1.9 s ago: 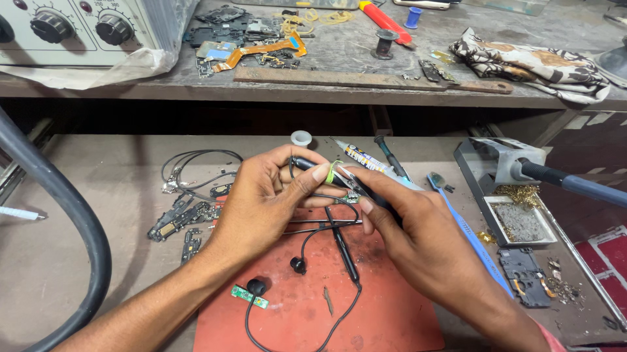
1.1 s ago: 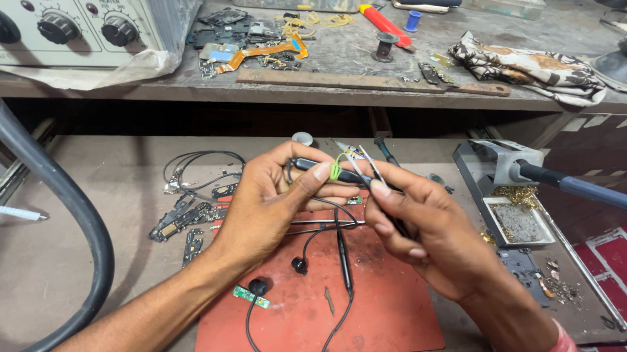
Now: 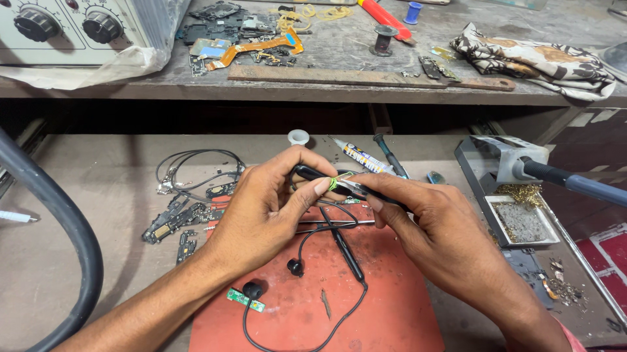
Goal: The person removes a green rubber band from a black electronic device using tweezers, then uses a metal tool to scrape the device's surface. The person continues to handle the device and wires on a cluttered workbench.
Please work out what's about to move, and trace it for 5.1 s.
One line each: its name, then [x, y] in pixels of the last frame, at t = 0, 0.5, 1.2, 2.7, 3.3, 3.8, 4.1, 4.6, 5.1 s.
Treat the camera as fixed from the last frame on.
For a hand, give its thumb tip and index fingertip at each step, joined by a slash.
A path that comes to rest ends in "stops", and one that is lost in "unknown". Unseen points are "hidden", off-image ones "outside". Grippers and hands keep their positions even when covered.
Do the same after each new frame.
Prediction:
black neckband earphones: [317, 177] [317, 171] [322, 177] [324, 183] [324, 181] [328, 183] [327, 184] [329, 188] [324, 188]
black tweezers: [380, 197] [378, 195] [381, 193] [391, 203] [388, 198] [391, 201] stops
green rubber band: [333, 183] [333, 175] [342, 182] [341, 189] [339, 188] [345, 193] stops
left hand: [326, 184]/[331, 175] [321, 174]/[331, 168] [324, 180]/[346, 170] [329, 187]/[344, 178] [329, 184]/[329, 170] [329, 193]/[331, 175] [329, 193]/[333, 177] [328, 198]/[334, 182] [330, 199]/[328, 181]
right hand: [374, 205]/[361, 179] [365, 208]/[359, 183] [388, 179]/[354, 179] [370, 206]/[376, 198] [371, 204]/[355, 180] [380, 209]/[365, 179] [380, 210]/[365, 180] [379, 211]/[365, 188] [368, 208]/[352, 183]

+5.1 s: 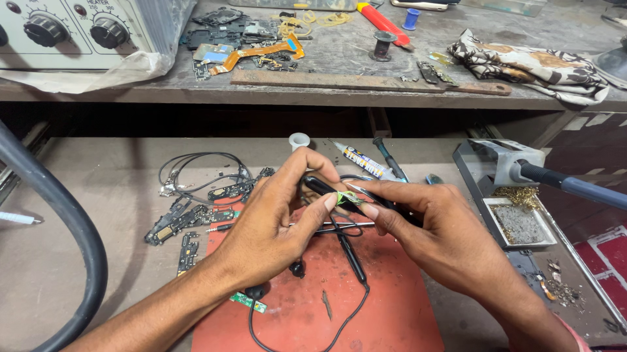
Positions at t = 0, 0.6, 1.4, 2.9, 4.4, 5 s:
black neckband earphones: [325, 190] [328, 197] [329, 204] [328, 199] [333, 196] [334, 203]
green rubber band: [343, 198] [345, 203] [347, 214] [343, 210] [351, 208] [353, 217]
left hand: [331, 201]/[329, 183] [331, 205]/[335, 186] [335, 215]/[338, 196] [337, 204]/[342, 190] [335, 208]/[345, 203] [342, 214]/[350, 208]
right hand: [368, 210]/[353, 186] [368, 216]/[348, 190] [374, 225]/[355, 210] [373, 223]/[349, 192] [368, 219]/[377, 223] [369, 225]/[371, 225]

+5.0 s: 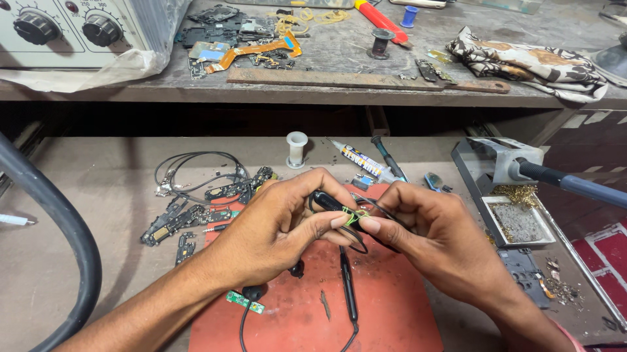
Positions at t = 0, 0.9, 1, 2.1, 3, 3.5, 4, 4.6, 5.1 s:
black neckband earphones: [333, 203] [338, 208] [338, 208] [345, 207] [331, 190] [334, 195] [330, 192] [327, 188] [327, 188]
black tweezers: [388, 214] [378, 218] [380, 219] [408, 204] [408, 205] [407, 207] [391, 206] [420, 190] [401, 200]
green rubber band: [352, 217] [357, 221] [358, 221] [364, 208] [346, 198] [349, 203] [344, 199] [340, 194] [339, 192]
left hand: [341, 215]/[349, 208] [347, 220]/[359, 210] [347, 222]/[359, 211] [348, 217]/[369, 207] [336, 198]/[348, 172] [339, 203]/[354, 178] [338, 200]/[353, 191] [334, 194]/[341, 175] [332, 205]/[345, 182]
right hand: [368, 225]/[370, 226] [371, 227]/[369, 207] [372, 223]/[368, 207] [398, 172]/[390, 198] [382, 209]/[379, 191] [387, 214]/[375, 191] [376, 211]/[370, 184] [389, 189]/[404, 170] [378, 204]/[385, 187]

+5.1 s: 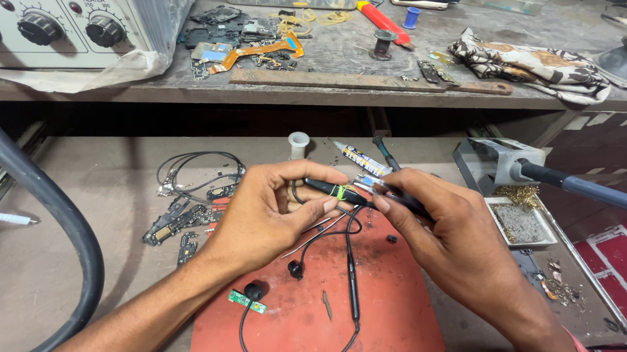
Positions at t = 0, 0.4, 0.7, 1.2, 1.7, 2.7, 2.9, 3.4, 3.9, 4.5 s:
black neckband earphones: [328, 189] [332, 193] [330, 193] [329, 195] [331, 197] [332, 198] [331, 199] [331, 198] [333, 197] [344, 206]
black tweezers: [402, 200] [394, 203] [390, 206] [388, 207] [387, 208] [398, 207] [396, 208] [391, 210] [397, 207] [405, 209]
green rubber band: [340, 193] [346, 197] [343, 199] [343, 201] [345, 203] [346, 204] [343, 205] [342, 203] [346, 205] [355, 209]
left hand: [333, 205]/[346, 183] [336, 208]/[350, 188] [332, 204]/[349, 191] [336, 205]/[350, 193] [334, 205]/[352, 193] [334, 204]/[355, 192] [336, 208]/[353, 195] [331, 207]/[349, 198] [336, 207]/[355, 194] [344, 212]/[365, 196]
right hand: [379, 205]/[386, 187] [382, 211]/[378, 188] [379, 217]/[375, 193] [380, 219]/[373, 193] [374, 217]/[369, 191] [373, 214]/[368, 196] [374, 217]/[369, 195] [377, 219]/[372, 197] [374, 213]/[370, 198] [389, 208]/[372, 205]

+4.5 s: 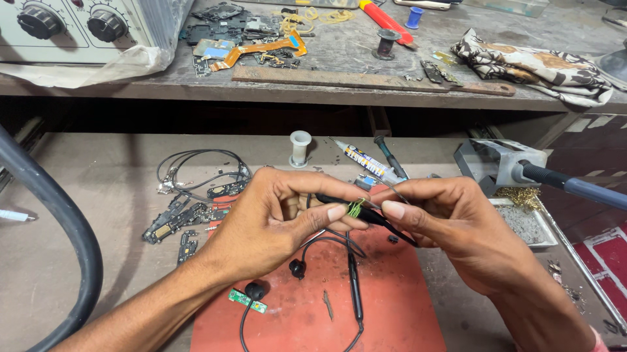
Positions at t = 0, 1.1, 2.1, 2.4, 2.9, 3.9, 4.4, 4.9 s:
black neckband earphones: [345, 205] [338, 206] [338, 210] [337, 205] [340, 186] [347, 190] [348, 178] [346, 187]
black tweezers: [407, 208] [397, 207] [434, 183] [435, 199] [401, 202] [404, 205] [403, 205] [400, 214]
green rubber band: [356, 208] [350, 206] [359, 205] [355, 199] [340, 190] [344, 190] [357, 181] [349, 190]
left hand: [345, 212]/[367, 196] [342, 205]/[357, 200] [346, 223]/[353, 209] [343, 202]/[354, 198] [340, 208]/[331, 204] [333, 205]/[339, 187] [313, 178]/[302, 192] [339, 208]/[331, 194]
right hand: [391, 207]/[373, 205] [370, 213]/[375, 181] [413, 174]/[411, 167] [395, 224]/[405, 217] [378, 211]/[371, 186] [374, 205]/[373, 189] [384, 207]/[376, 187] [381, 215]/[372, 190]

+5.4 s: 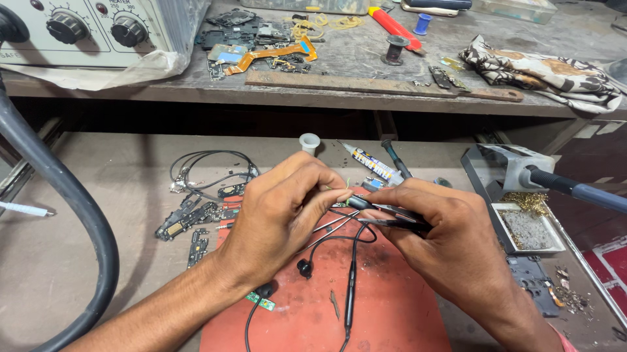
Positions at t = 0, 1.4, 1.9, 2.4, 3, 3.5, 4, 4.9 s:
black neckband earphones: [360, 202] [360, 190] [368, 178] [367, 182] [365, 186] [365, 187] [365, 188] [361, 186]
green rubber band: [345, 196] [347, 191] [314, 165] [307, 180] [285, 185] [285, 185] hidden hidden
left hand: [343, 197]/[336, 187] [333, 194]/[325, 198] [288, 155]/[288, 150] [297, 176]/[303, 168] [282, 170]/[297, 160] [260, 160]/[264, 114] [321, 176]/[332, 144] [305, 171]/[300, 156]
right hand: [376, 226]/[367, 191] [384, 217]/[383, 196] [385, 206]/[395, 191] [385, 210]/[392, 194] [385, 212]/[389, 196] [387, 215]/[390, 194] [380, 215]/[386, 193] [382, 211]/[385, 197]

